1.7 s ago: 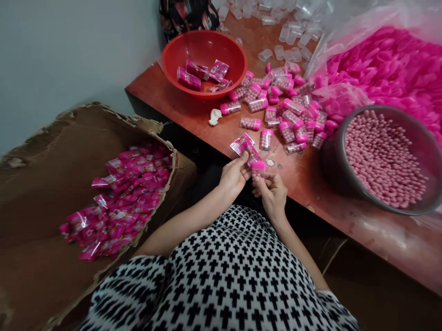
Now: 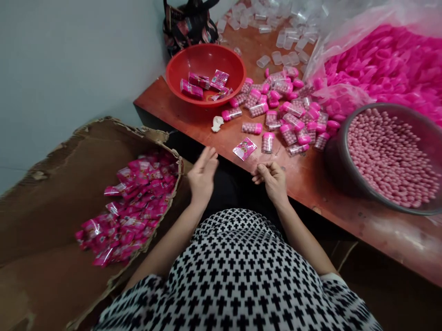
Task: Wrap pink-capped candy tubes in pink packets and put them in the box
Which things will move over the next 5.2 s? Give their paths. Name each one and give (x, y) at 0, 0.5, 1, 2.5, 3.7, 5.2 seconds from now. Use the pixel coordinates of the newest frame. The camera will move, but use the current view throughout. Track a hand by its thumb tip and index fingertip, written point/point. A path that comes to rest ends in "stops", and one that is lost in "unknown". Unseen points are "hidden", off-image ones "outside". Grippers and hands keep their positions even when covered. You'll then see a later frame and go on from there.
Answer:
pink-capped candy tube: (268, 143) (268, 143) (268, 143) (253, 169) (252, 163) hidden
pink printed packet: hidden (248, 146) (248, 166) (248, 155) (247, 147) hidden
left hand: (211, 159)/(212, 147) (243, 150)/(245, 146) (247, 165)/(248, 169) (250, 150)/(248, 159) (256, 154)/(252, 161) (224, 127)/(222, 123)
right hand: (259, 164)/(260, 168) (258, 156)/(259, 156) (249, 165)/(253, 156) (253, 173)/(257, 171) (251, 170)/(256, 169) (252, 165)/(253, 170)

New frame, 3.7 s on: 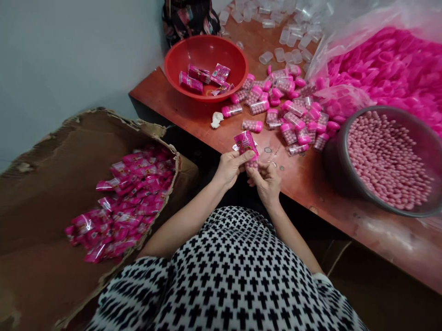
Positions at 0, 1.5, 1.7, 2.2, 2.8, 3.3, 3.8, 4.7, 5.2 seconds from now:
pink-capped candy tube: (289, 133) (289, 133) (289, 133) (289, 133) (289, 133) (288, 131) (285, 136) (247, 165) (249, 163)
pink printed packet: hidden hidden hidden (247, 146) (243, 149) (248, 158) (232, 152) (235, 144) (244, 141)
left hand: (256, 152)/(252, 160) (223, 123)/(221, 119) (242, 147)/(242, 139) (244, 148)/(245, 144) (242, 149)/(242, 143) (248, 160)/(246, 162) (231, 149)/(231, 152) (241, 147)/(239, 154) (252, 152)/(249, 158)
right hand: (251, 168)/(255, 167) (252, 163)/(252, 168) (255, 164)/(255, 169) (257, 151)/(258, 153) (249, 144)/(255, 137) (283, 131)/(283, 131) (284, 141)/(290, 136) (250, 168)/(248, 164) (254, 167)/(252, 163)

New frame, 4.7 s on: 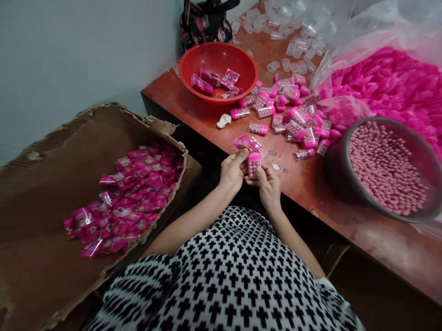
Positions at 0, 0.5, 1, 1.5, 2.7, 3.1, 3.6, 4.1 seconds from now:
pink printed packet: (244, 144) (253, 142) (253, 143) (248, 146) hidden hidden hidden hidden
pink-capped candy tube: (258, 129) (258, 129) (258, 129) (258, 129) (258, 129) (258, 129) (255, 119) hidden
pink printed packet: hidden hidden hidden hidden (260, 145) (248, 159) (232, 152) (224, 148)
left hand: (249, 148)/(247, 155) (260, 153)/(257, 159) (261, 153)/(259, 160) (257, 158)/(254, 164) (256, 154)/(254, 145) (249, 158)/(248, 162) (233, 147)/(231, 154) (224, 146)/(222, 150)
right hand: (257, 167)/(255, 164) (261, 167)/(259, 163) (259, 167)/(263, 163) (257, 170)/(259, 164) (260, 149)/(266, 143) (253, 140)/(255, 140) (263, 120)/(265, 113) (250, 118)/(258, 111)

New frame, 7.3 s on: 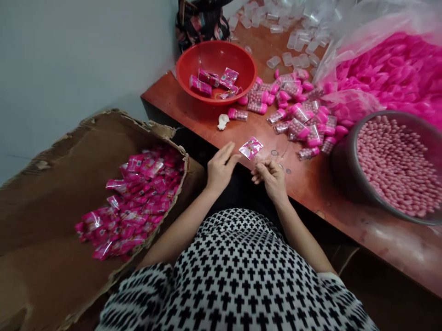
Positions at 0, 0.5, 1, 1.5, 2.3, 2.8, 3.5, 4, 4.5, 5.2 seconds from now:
pink-capped candy tube: (309, 153) (309, 153) (309, 153) (304, 157) (294, 166) (260, 174) (262, 171) (264, 169) (289, 154) (266, 173)
pink printed packet: hidden (256, 146) (243, 151) (243, 153) (244, 154) (247, 155) (259, 152) (260, 148) (265, 157) (254, 155)
left hand: (236, 155)/(233, 146) (250, 151)/(253, 148) (244, 150)/(243, 154) (245, 156)/(242, 159) (243, 156)/(242, 157) (247, 154)/(248, 157) (265, 161)/(260, 165) (264, 161)/(262, 168) unknown
right hand: (258, 164)/(258, 167) (264, 152)/(267, 148) (253, 145)/(260, 139) (298, 146)/(306, 148) (294, 163)/(287, 168) (257, 176)/(257, 180) (258, 174)/(257, 178) (261, 173)/(259, 176) (270, 158)/(276, 157) (263, 177)/(260, 177)

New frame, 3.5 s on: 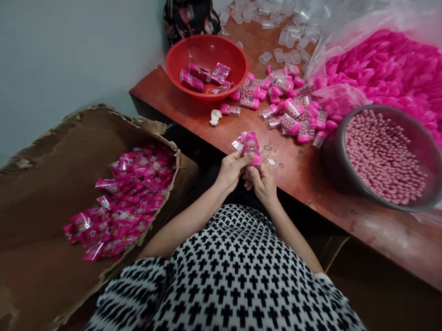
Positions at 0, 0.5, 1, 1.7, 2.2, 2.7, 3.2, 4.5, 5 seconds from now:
pink-capped candy tube: (254, 165) (257, 163) (280, 147) (258, 167) (257, 164) (257, 163) (251, 160) hidden hidden
pink printed packet: (250, 145) (251, 142) (257, 151) (246, 149) (253, 147) (254, 146) (248, 145) hidden hidden
right hand: (250, 167)/(249, 172) (253, 166)/(252, 170) (262, 152)/(268, 151) (255, 171)/(253, 171) (253, 170)/(252, 172) (254, 167)/(251, 170) (255, 168)/(253, 165) (266, 157)/(265, 163) (259, 139)/(263, 135)

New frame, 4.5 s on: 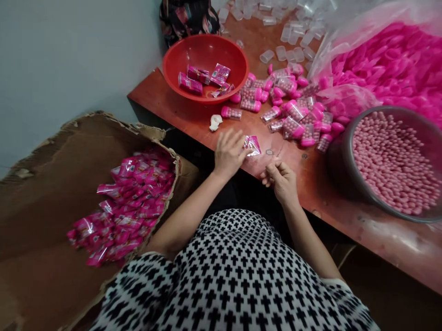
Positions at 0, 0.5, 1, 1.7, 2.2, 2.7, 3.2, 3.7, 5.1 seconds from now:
pink-capped candy tube: (276, 125) (276, 125) (278, 124) (278, 149) (260, 161) (250, 167) (253, 167) (244, 163) hidden
pink printed packet: hidden (256, 144) (245, 154) (237, 156) (231, 154) (241, 153) (249, 149) (234, 147) hidden
left hand: (249, 148)/(246, 136) (253, 154)/(254, 147) (248, 156)/(244, 158) (237, 156)/(236, 158) (229, 151)/(232, 154) (241, 151)/(241, 159) (254, 158)/(252, 166) (245, 158)/(245, 163) (245, 150)/(247, 148)
right hand: (268, 165)/(268, 171) (261, 146)/(265, 141) (273, 128)/(277, 125) (293, 144)/(292, 144) (261, 164)/(266, 166) (249, 173)/(253, 173) (251, 174)/(256, 173) (252, 173)/(255, 166) (257, 158)/(259, 162)

